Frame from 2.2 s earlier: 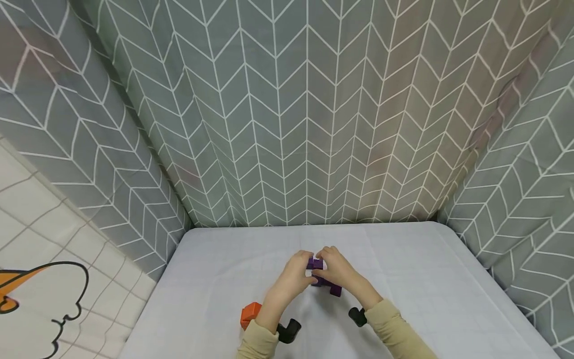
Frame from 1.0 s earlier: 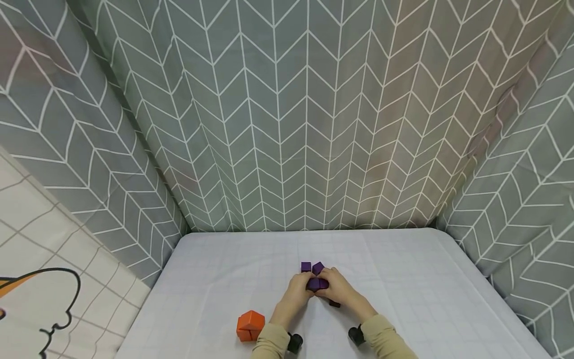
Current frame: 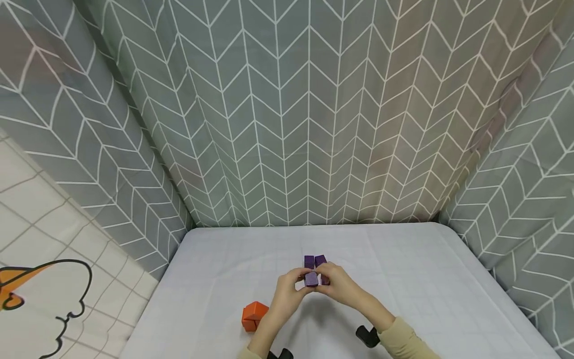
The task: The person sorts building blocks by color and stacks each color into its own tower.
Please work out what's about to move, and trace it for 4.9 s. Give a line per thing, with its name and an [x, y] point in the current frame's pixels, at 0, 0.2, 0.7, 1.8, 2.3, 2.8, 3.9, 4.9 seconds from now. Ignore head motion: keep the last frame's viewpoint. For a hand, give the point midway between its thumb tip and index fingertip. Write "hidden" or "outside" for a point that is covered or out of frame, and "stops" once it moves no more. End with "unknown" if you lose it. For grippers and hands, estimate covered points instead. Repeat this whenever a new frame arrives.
purple cube block: [311, 279] [310, 299] [311, 323] stops
left hand: [313, 284] [313, 304] [312, 330] stops
right hand: [310, 288] [309, 308] [309, 333] [307, 335] [307, 336] [307, 283] [306, 267] [306, 267]

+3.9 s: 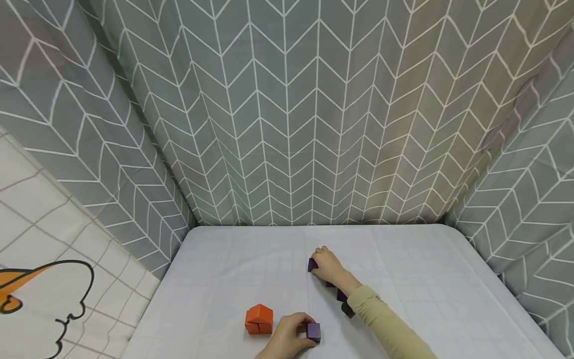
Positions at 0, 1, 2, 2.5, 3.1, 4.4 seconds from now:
purple cube block: [312, 264] [312, 264] [323, 258] [331, 285] [332, 312] [327, 331]
right hand: [310, 269] [311, 269] [321, 263] [329, 290] [329, 320] [320, 341]

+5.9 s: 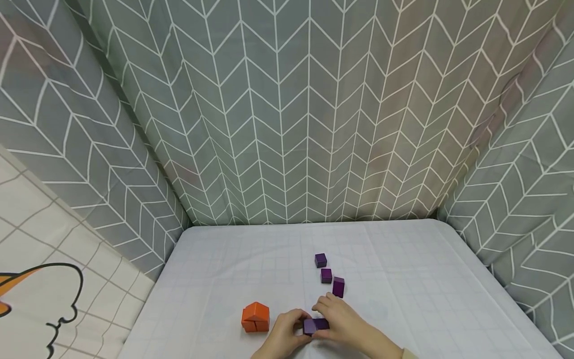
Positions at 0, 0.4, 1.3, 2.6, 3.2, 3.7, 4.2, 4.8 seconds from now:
purple cube block: [321, 260] [321, 260] [321, 259] [321, 264] [322, 265] [323, 262] [319, 260] [311, 286]
right hand: [310, 327] [313, 304] [315, 260] [319, 270] [319, 271] [321, 267] [317, 266] [307, 293]

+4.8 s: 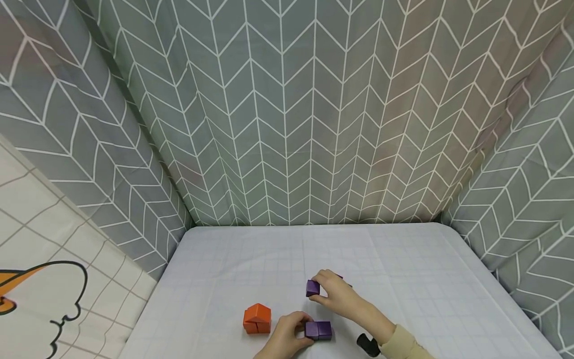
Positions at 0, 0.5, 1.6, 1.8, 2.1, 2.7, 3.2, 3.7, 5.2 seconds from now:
purple cube block: [313, 288] [315, 315] [313, 324] stops
right hand: [309, 295] [311, 322] [309, 334] [309, 335] [309, 335] [310, 335] [310, 335] [307, 334] [339, 295]

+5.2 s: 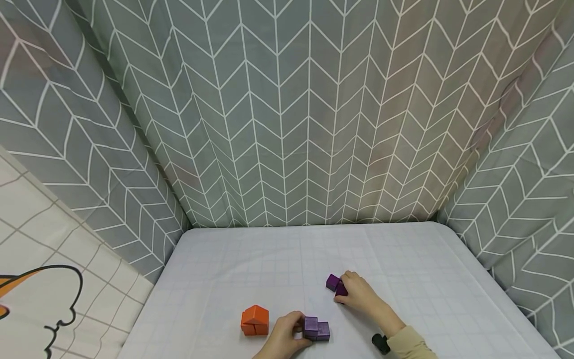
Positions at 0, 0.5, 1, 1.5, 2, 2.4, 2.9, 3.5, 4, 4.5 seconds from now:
magenta-purple cube block: [333, 282] [330, 284] [330, 285] [331, 284] [332, 276] [332, 283] [329, 303] [325, 324] stops
right hand: [337, 296] [328, 291] [328, 292] [328, 290] [330, 283] [329, 289] [325, 312] [323, 333] stops

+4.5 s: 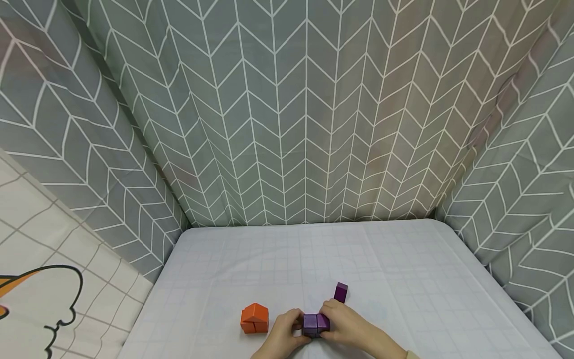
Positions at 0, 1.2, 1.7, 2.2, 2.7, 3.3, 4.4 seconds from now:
right hand: [319, 333] [316, 326] [312, 323] [312, 323] [317, 288] [336, 284] [344, 297]

